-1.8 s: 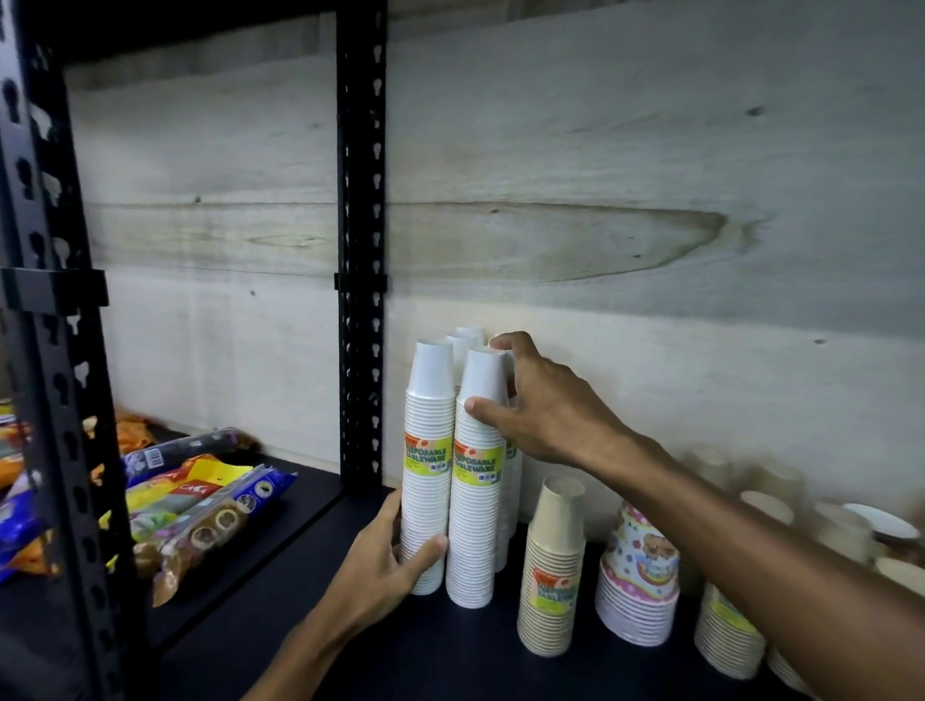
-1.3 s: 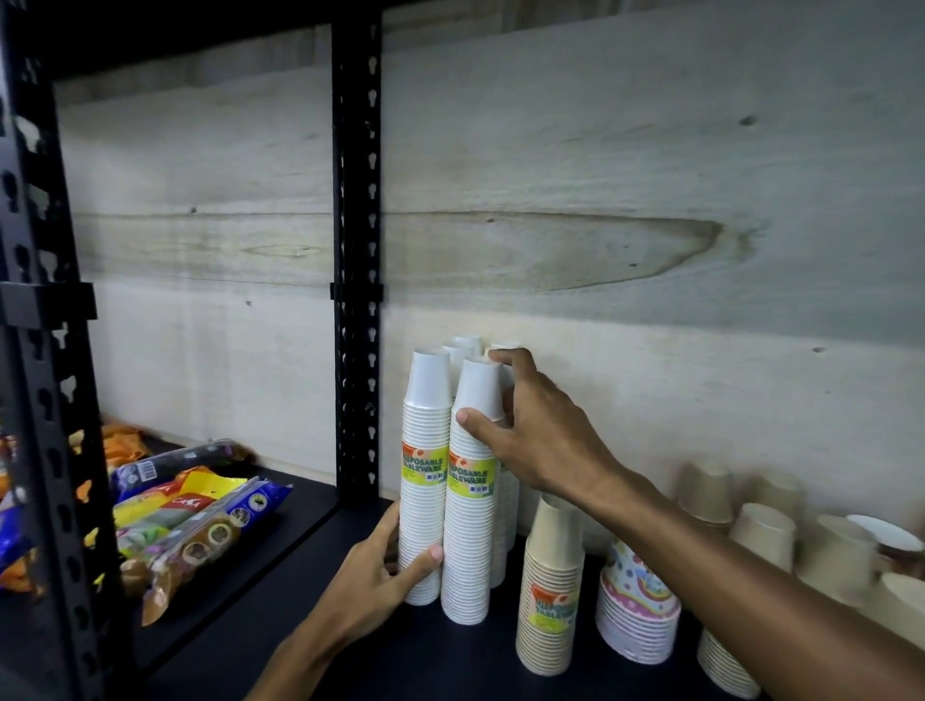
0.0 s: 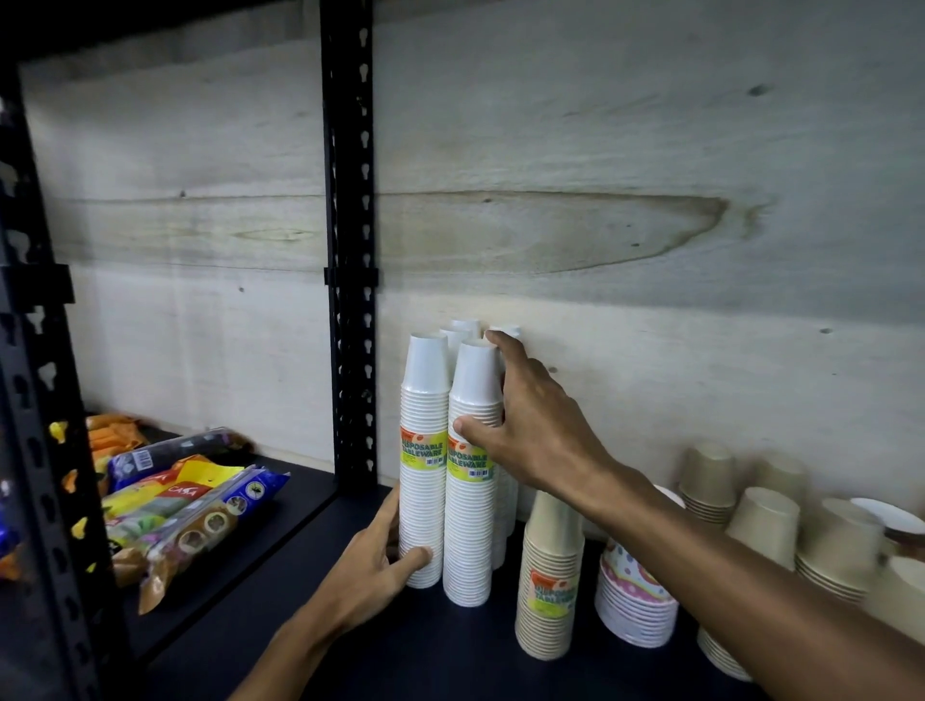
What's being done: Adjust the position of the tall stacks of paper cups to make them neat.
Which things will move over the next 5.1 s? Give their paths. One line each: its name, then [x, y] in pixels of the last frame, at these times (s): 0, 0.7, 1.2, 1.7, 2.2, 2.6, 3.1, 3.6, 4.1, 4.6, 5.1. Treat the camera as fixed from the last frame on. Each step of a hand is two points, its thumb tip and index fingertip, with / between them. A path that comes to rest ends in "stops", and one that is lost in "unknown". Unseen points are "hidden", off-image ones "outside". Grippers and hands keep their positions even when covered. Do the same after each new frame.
stack of beige paper cups: [549, 577] [549, 577] [549, 577] [558, 576] [594, 466] [618, 422] [620, 474] [617, 491] [623, 488] [628, 489] [686, 521]
stack of beige paper cups: [752, 567] [752, 567] [752, 567] [778, 596] [809, 462] [723, 374] [688, 463] [683, 480] [696, 514] stops
stack of beige paper cups: [778, 476] [778, 476] [778, 476] [778, 476] [778, 476] [778, 476] [778, 476] [778, 476] [778, 476] [778, 476] [796, 538]
left hand: [428, 550]/[420, 476] [419, 525]/[391, 459] [514, 510]/[498, 458] [598, 510]/[584, 454] [622, 402]/[613, 356] [638, 368]/[620, 327] [637, 438]/[628, 404] [629, 464]/[626, 425] [622, 463]/[630, 424] [623, 463]/[623, 421] [690, 479]/[659, 453]
right hand: [455, 417]/[488, 322] [481, 435]/[530, 337] [634, 477]/[644, 430] [742, 534]/[727, 486] [779, 373]/[756, 338] [721, 314]/[714, 280] [674, 431]/[662, 398] [673, 471]/[660, 432] [697, 471]/[675, 437] [699, 471]/[680, 437] [767, 470]/[766, 446]

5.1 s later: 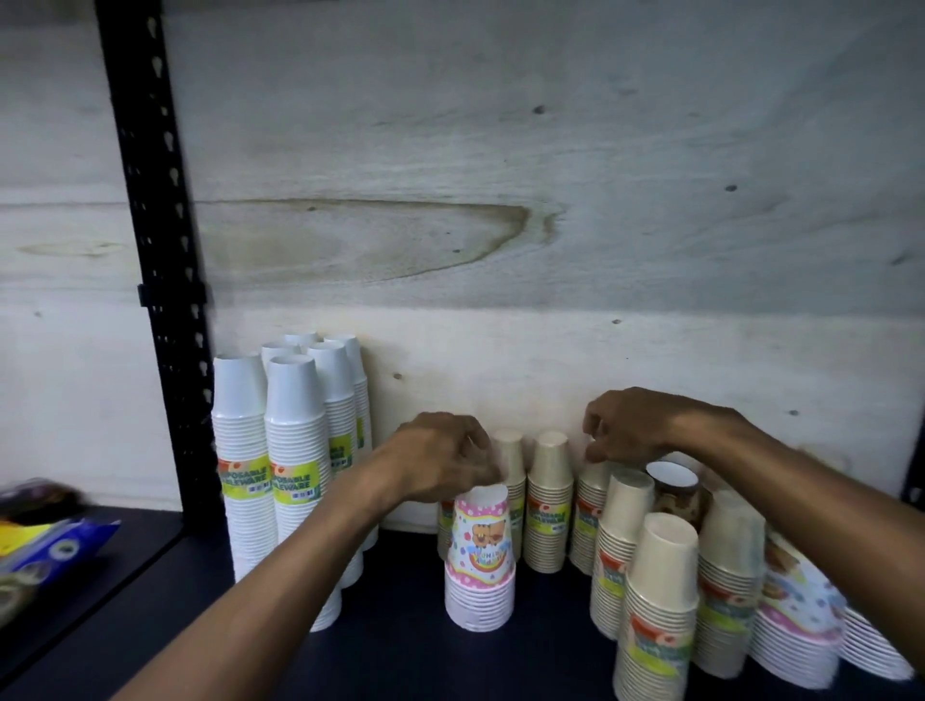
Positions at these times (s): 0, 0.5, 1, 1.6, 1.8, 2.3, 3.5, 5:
stack of beige paper cups: [590, 509] [588, 511] [591, 513] [597, 500] [593, 513] [605, 446] [515, 506] [506, 534]
stack of beige paper cups: [617, 552] [617, 552] [617, 552] [617, 552] [616, 549] [604, 537] [447, 527] [469, 552]
stack of pink cartoon cups: [480, 556] [459, 565] [492, 665] [553, 687] stops
left hand: [505, 470]/[487, 447] [480, 523]/[473, 479] [515, 621]/[525, 566] [626, 495]/[600, 466] [649, 504]/[633, 459] [618, 487]/[611, 450] [456, 474]/[447, 443] [471, 455]/[449, 403]
right hand: [580, 450]/[584, 428] [589, 453]/[582, 432] [595, 451]/[586, 433] [618, 437]/[611, 424] [618, 444]/[607, 433] [612, 437]/[598, 422] [523, 438]/[506, 422] [535, 457]/[536, 432]

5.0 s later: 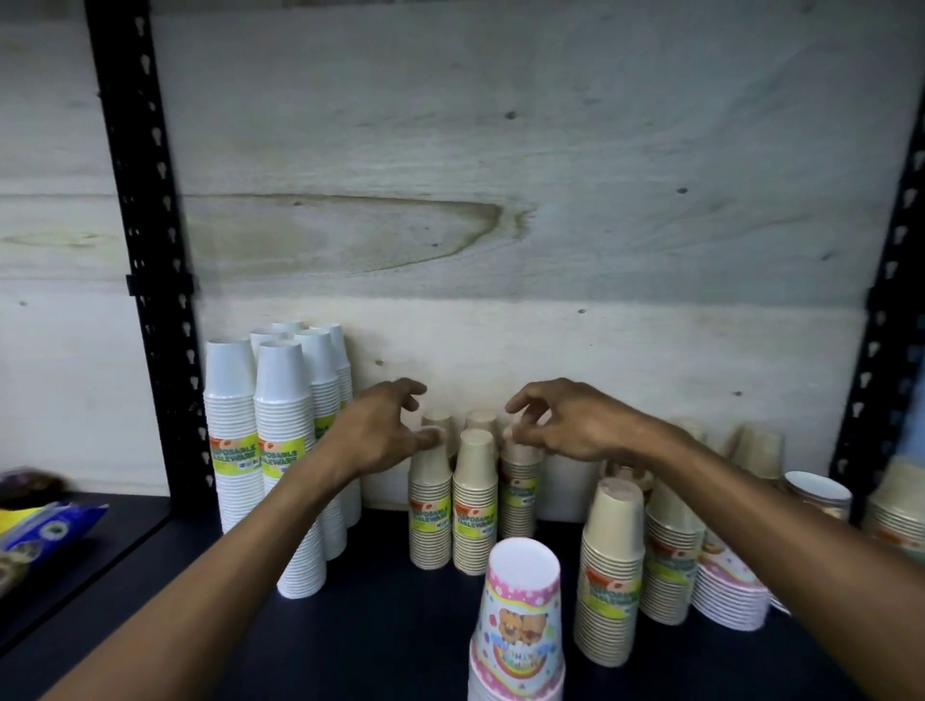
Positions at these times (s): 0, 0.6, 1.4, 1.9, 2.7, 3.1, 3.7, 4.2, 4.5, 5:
stack of beige paper cups: [610, 572] [608, 577] [456, 523] [428, 530] stops
stack of beige paper cups: [671, 554] [670, 545] [540, 512] [521, 494] [520, 497] [520, 494] [522, 451] stops
stack of beige paper cups: [688, 432] [688, 432] [688, 432] [688, 432] [688, 432] [688, 432] [688, 432] [688, 432] [723, 471] [735, 409]
stack of beige paper cups: [756, 454] [756, 454] [756, 454] [756, 454] [756, 454] [756, 454] [756, 454] [756, 454] [766, 460] [771, 425]
left hand: [446, 432]/[426, 386] [659, 512]/[642, 472] [477, 466]/[477, 437] [442, 478]/[448, 452] [436, 481]/[446, 449] [435, 479]/[444, 445] [565, 424]/[549, 405] [713, 427]/[683, 397] [718, 446]/[698, 417] [711, 363]/[700, 342]
right hand: [503, 432]/[506, 411] [664, 480]/[660, 471] [535, 465]/[527, 434] [513, 459]/[513, 433] [514, 462]/[513, 433] [513, 462]/[513, 427] [650, 435]/[646, 410] [749, 434]/[758, 412] [747, 446]/[754, 429] [758, 380]/[764, 358]

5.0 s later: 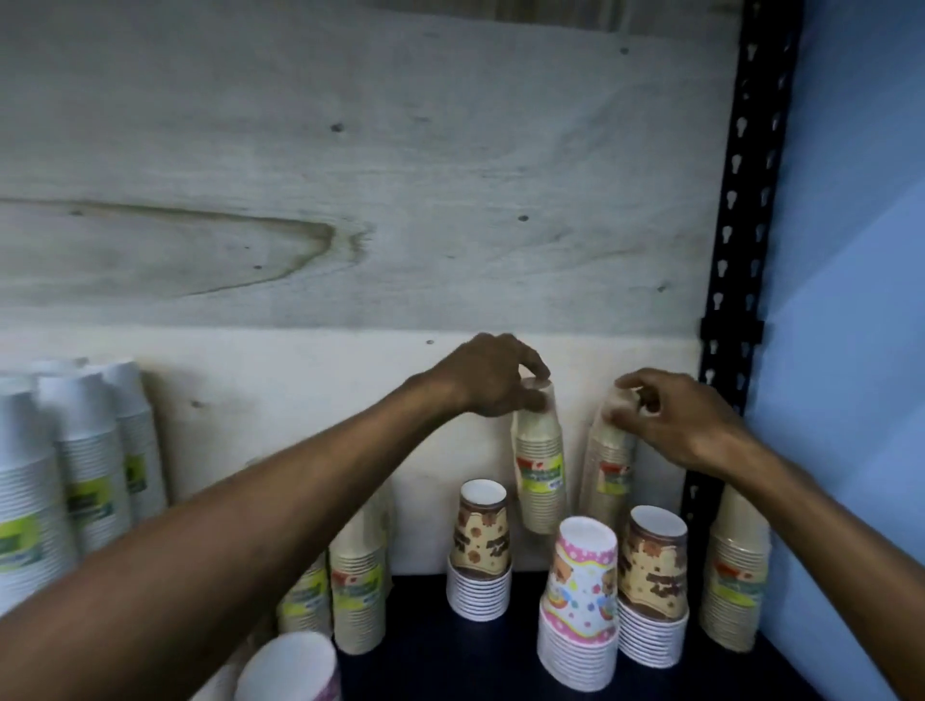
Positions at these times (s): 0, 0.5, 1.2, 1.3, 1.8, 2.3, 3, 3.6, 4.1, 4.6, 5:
stack of beige paper cups: [538, 458] [354, 429] [265, 526] [263, 562] [286, 613] stops
stack of beige paper cups: [610, 463] [486, 439] [359, 583] [356, 593] [345, 588] [349, 589] [331, 642] stops
stack of pink cartoon cups: [291, 674] [291, 674] [291, 674] [291, 674] [291, 674] [291, 674] outside outside [474, 680] [541, 685] [608, 688]
left hand: [550, 398]/[546, 375] [359, 359]/[368, 334] [253, 445]/[281, 410] [262, 494]/[294, 454] [291, 563]/[321, 511] [298, 558]/[324, 507] outside outside outside outside outside
right hand: [605, 412]/[614, 388] [483, 357]/[504, 335] [344, 509]/[367, 475] [342, 529]/[364, 492] [317, 564]/[353, 509] [321, 566]/[357, 511] outside/[319, 688] outside/[372, 682] outside/[518, 657] outside/[600, 670] outside/[656, 677]

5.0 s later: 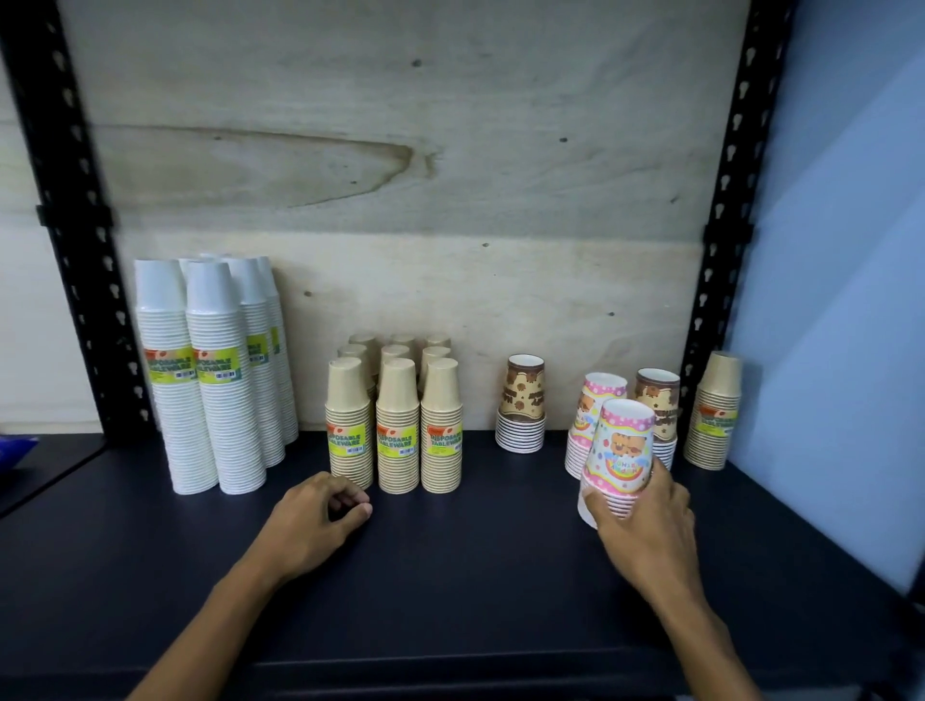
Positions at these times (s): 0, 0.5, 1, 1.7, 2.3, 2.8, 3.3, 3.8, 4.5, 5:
stack of beige paper cups: [713, 412] [713, 412] [717, 404] [718, 352] [521, 325] [416, 450] [400, 452] [392, 450] stops
left hand: [369, 511]/[368, 507] [369, 509]/[368, 507] [369, 510]/[367, 508] [367, 509]/[365, 508] [367, 506]/[362, 507] [361, 502]/[360, 502] [376, 511]/[379, 488] [354, 483]/[338, 470] [381, 503]/[368, 479] [373, 502]/[350, 473]
right hand: [587, 493]/[650, 461] [674, 425]/[694, 430] [682, 428]/[735, 427] [687, 376]/[724, 370] [495, 362]/[542, 330] [385, 485]/[435, 451] [391, 510]/[417, 476] [420, 483]/[451, 468] [410, 482]/[435, 463] [419, 486]/[439, 466]

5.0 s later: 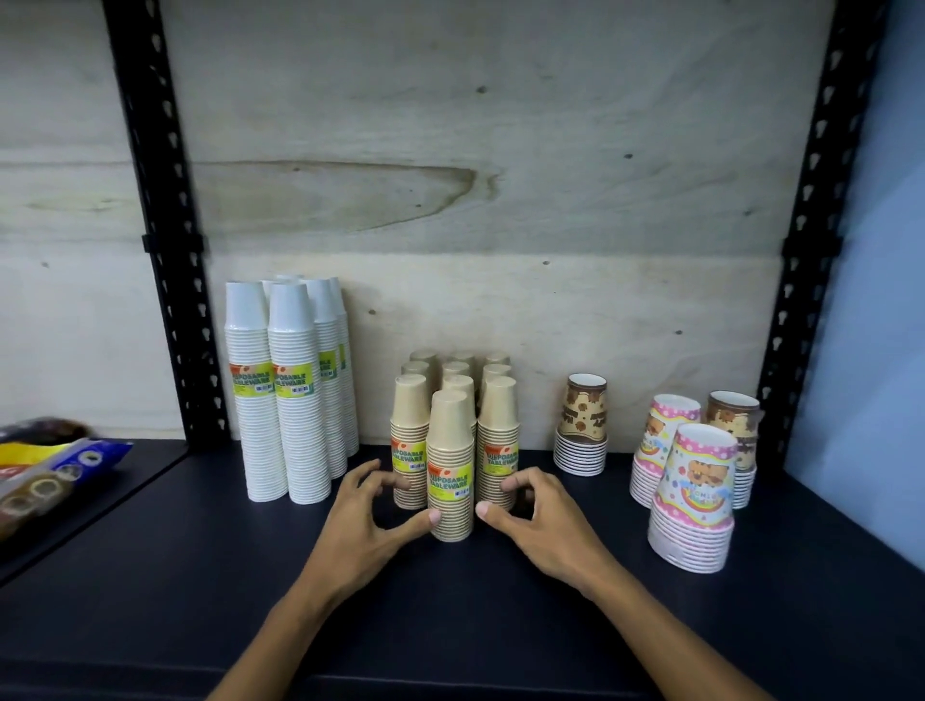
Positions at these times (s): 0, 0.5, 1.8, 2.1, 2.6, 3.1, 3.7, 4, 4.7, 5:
stack of beige paper cups: [449, 467] [454, 441] stops
stack of pink cartoon cups: [694, 497] [694, 497] [694, 497] [694, 497] [694, 497] [694, 497] [694, 499] [685, 498] [597, 457] [595, 459]
stack of pink cartoon cups: [662, 447] [662, 447] [662, 447] [662, 447] [662, 447] [662, 447] [671, 425] [703, 432] [662, 458] [659, 461]
stack of brown patterned cups: [581, 423] [581, 423] [586, 422] [589, 420] [588, 420] [591, 417] [605, 387] stops
stack of brown patterned cups: [731, 445] [731, 445] [657, 406] [637, 415] [633, 420] [636, 419] [647, 393] stops
left hand: [439, 520]/[414, 489] [534, 444]/[514, 435] [606, 382]/[580, 367] [610, 385]/[580, 376] [599, 394]/[575, 389] [606, 387]/[582, 358] [733, 472]/[691, 424] [707, 469]/[678, 424] [617, 451]/[587, 398] [617, 494]/[579, 437]
right hand: [482, 506]/[501, 486] [622, 385]/[634, 378] [657, 375]/[662, 379] [633, 380]/[641, 383] [645, 384]/[644, 381] [656, 375]/[649, 372] [692, 424]/[680, 404] [714, 430]/[700, 405] [679, 470]/[671, 425] [665, 513]/[671, 464]

